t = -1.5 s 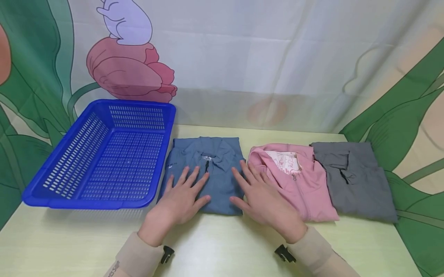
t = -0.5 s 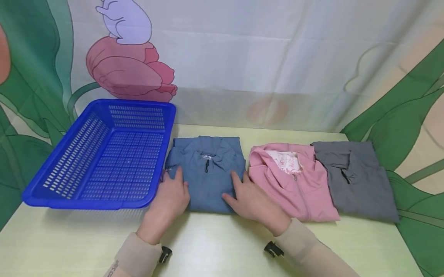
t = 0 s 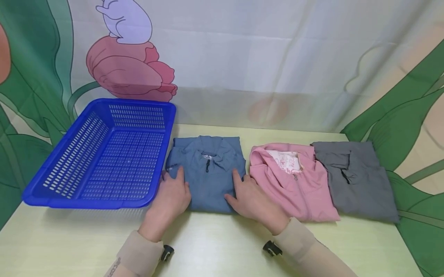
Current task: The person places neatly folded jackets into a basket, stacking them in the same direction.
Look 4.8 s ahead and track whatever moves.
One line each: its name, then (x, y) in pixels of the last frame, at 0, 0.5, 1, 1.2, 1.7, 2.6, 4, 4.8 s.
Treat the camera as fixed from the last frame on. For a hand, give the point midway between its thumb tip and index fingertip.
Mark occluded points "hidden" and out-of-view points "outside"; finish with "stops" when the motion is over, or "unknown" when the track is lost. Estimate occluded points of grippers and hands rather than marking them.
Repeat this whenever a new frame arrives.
folded blue jacket: (206, 175) (206, 175) (206, 175) (206, 175) (208, 178) (210, 180) (212, 182) (214, 184)
right hand: (224, 176) (226, 171) (227, 167) (228, 167) (228, 171) stops

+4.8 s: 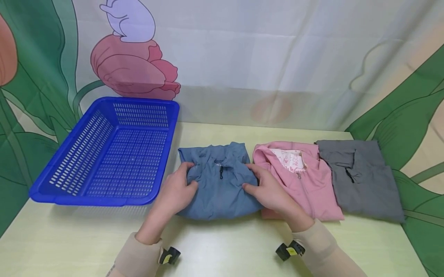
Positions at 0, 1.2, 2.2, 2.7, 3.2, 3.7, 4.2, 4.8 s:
folded blue jacket: (217, 182) (217, 183) (217, 179) (215, 168) (198, 155) (174, 143) (157, 137) (140, 134)
left hand: (191, 168) (192, 167) (191, 160) (188, 153) (171, 143) (147, 134) (131, 128) (117, 125)
right hand: (234, 171) (233, 168) (233, 166) (233, 156) (218, 145) (199, 135) (185, 133) (171, 134)

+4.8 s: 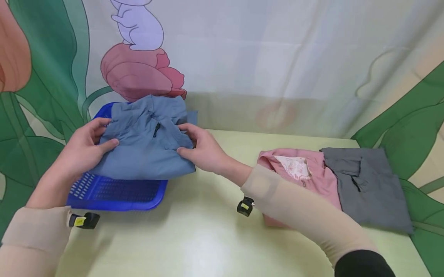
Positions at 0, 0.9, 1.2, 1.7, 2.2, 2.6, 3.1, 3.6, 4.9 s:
folded blue jacket: (146, 139) (123, 155) (127, 167) stops
left hand: (124, 129) (107, 140) (112, 151) (118, 155) (128, 165) (133, 163) (155, 158) (174, 165) (196, 177)
right hand: (176, 139) (156, 152) (154, 161) (159, 175) (166, 197) (180, 207) (195, 213) (207, 204) (234, 191)

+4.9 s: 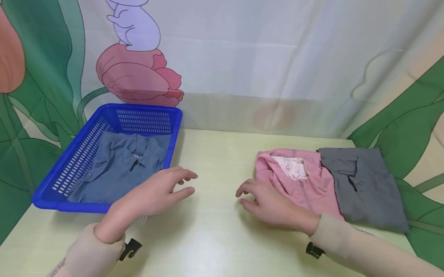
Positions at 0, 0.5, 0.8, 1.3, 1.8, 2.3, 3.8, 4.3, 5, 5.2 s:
folded pink jacket: (298, 189) (298, 189) (298, 189) (298, 189) (296, 189) (292, 190) (266, 193) stops
left hand: (194, 178) (195, 179) (195, 180) (195, 180) (197, 183) (199, 185) (205, 189) (206, 191) (210, 194) (212, 192)
right hand: (232, 192) (245, 174) (255, 167) (267, 161) (266, 163) (261, 166) (239, 167) (235, 168) (242, 170) (248, 167)

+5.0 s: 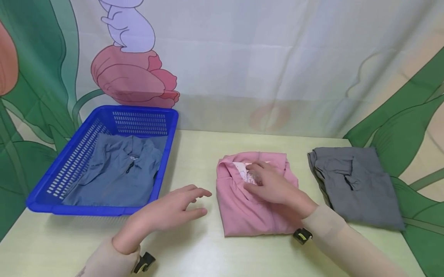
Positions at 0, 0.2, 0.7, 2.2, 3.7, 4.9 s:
left hand: (206, 195) (208, 193) (216, 185) (216, 176) (213, 171) (211, 168)
right hand: (238, 171) (245, 168) (269, 158) (272, 173) (271, 175) (268, 175)

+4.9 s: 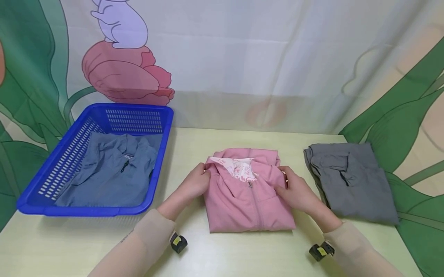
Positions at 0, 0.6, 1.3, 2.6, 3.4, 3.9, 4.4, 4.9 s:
folded pink jacket: (248, 192) (247, 191) (248, 191) (249, 191) (246, 189) (245, 188) (241, 189) (235, 188)
left hand: (207, 166) (210, 167) (213, 167) (213, 166) (209, 163) (205, 161) (201, 163) (195, 161)
right hand: (265, 172) (264, 174) (265, 174) (265, 174) (264, 169) (262, 167) (261, 167) (256, 165)

